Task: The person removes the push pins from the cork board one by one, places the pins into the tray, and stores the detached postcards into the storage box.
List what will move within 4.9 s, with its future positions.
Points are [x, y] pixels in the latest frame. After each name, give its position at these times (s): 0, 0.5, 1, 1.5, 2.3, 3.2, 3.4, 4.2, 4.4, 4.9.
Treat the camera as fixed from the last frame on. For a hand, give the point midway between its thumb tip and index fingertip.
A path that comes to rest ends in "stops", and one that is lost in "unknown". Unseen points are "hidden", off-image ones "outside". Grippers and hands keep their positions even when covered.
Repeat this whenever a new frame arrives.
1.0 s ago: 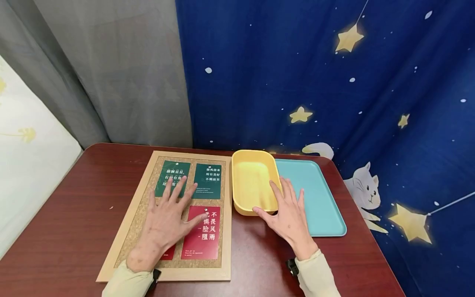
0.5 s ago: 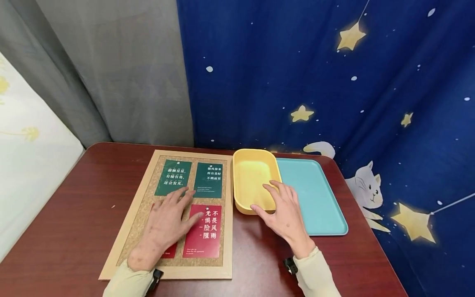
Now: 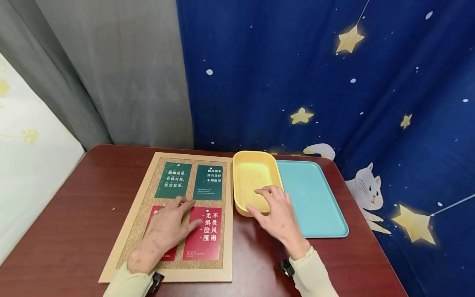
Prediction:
left hand: [193, 213] [193, 216] [193, 218] [192, 219] [194, 220] [193, 226] stops
right hand: [247, 201] [237, 205] [230, 207] [222, 208] [204, 213] [200, 213] [200, 212] stops

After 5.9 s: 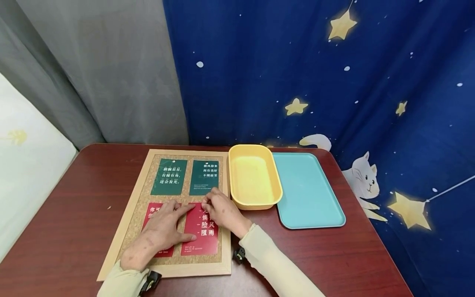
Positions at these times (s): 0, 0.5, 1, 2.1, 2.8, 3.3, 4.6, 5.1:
small metal push pin: [203, 204] [199, 200] [205, 194] [256, 178] [278, 178] [286, 182] stops
right hand: [198, 207] [194, 202] [201, 196] [251, 179] [274, 179] [282, 182] [284, 189] [282, 185]

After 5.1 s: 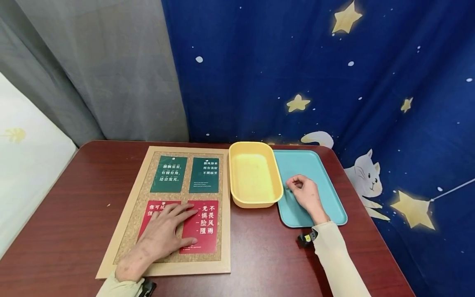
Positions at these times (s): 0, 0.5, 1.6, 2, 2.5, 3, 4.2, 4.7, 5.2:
red postcard with vertical white text: [200, 226] [200, 226] [200, 226] [200, 226] [200, 227] [199, 226] [197, 219] [197, 213] [203, 202]
left hand: [193, 226] [194, 227] [192, 221] [189, 214] [188, 215] [190, 215] [187, 203] [187, 196] [192, 186]
right hand: [283, 183] [278, 178] [272, 177] stops

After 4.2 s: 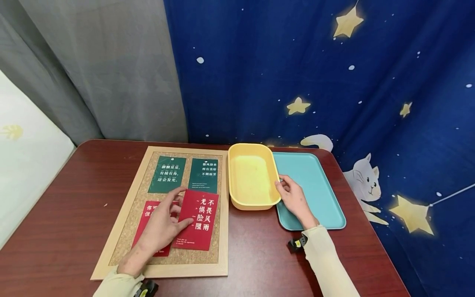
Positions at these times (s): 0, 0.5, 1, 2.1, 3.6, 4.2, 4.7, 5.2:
red postcard with vertical white text: [195, 220] [195, 214] [201, 203] [218, 194] [242, 183] [247, 182] [250, 180] [250, 179]
left hand: [185, 204] [186, 198] [190, 187] [205, 179] [228, 168] [233, 168] [236, 166] [237, 165]

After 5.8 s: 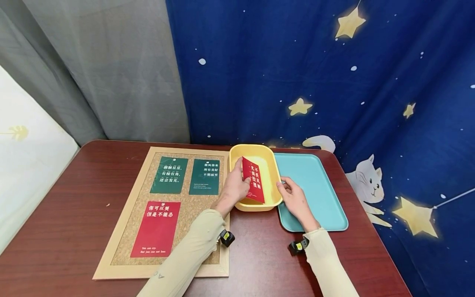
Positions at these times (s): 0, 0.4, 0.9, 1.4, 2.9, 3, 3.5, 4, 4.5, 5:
left hand: [241, 167] [243, 169] [249, 174] [249, 173] [195, 180] [190, 182] [176, 184] [167, 190] [157, 197] [152, 202]
right hand: [272, 181] [272, 181] [272, 181] [272, 181] [273, 176] [270, 176] [250, 182] [226, 189] [208, 200] [203, 205]

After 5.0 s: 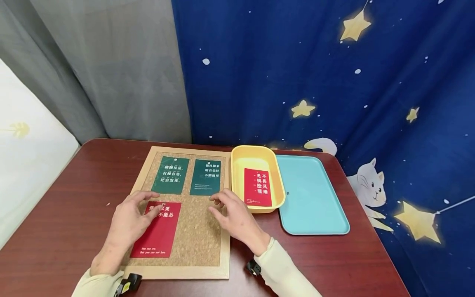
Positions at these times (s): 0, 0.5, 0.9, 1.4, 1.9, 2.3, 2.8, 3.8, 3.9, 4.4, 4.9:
left hand: [153, 203] [151, 206] [152, 213] [153, 220] stops
right hand: [205, 206] [198, 208] [193, 208] [188, 210] [185, 210] [182, 212] [179, 212] [162, 212] [161, 212] [158, 211] [156, 210]

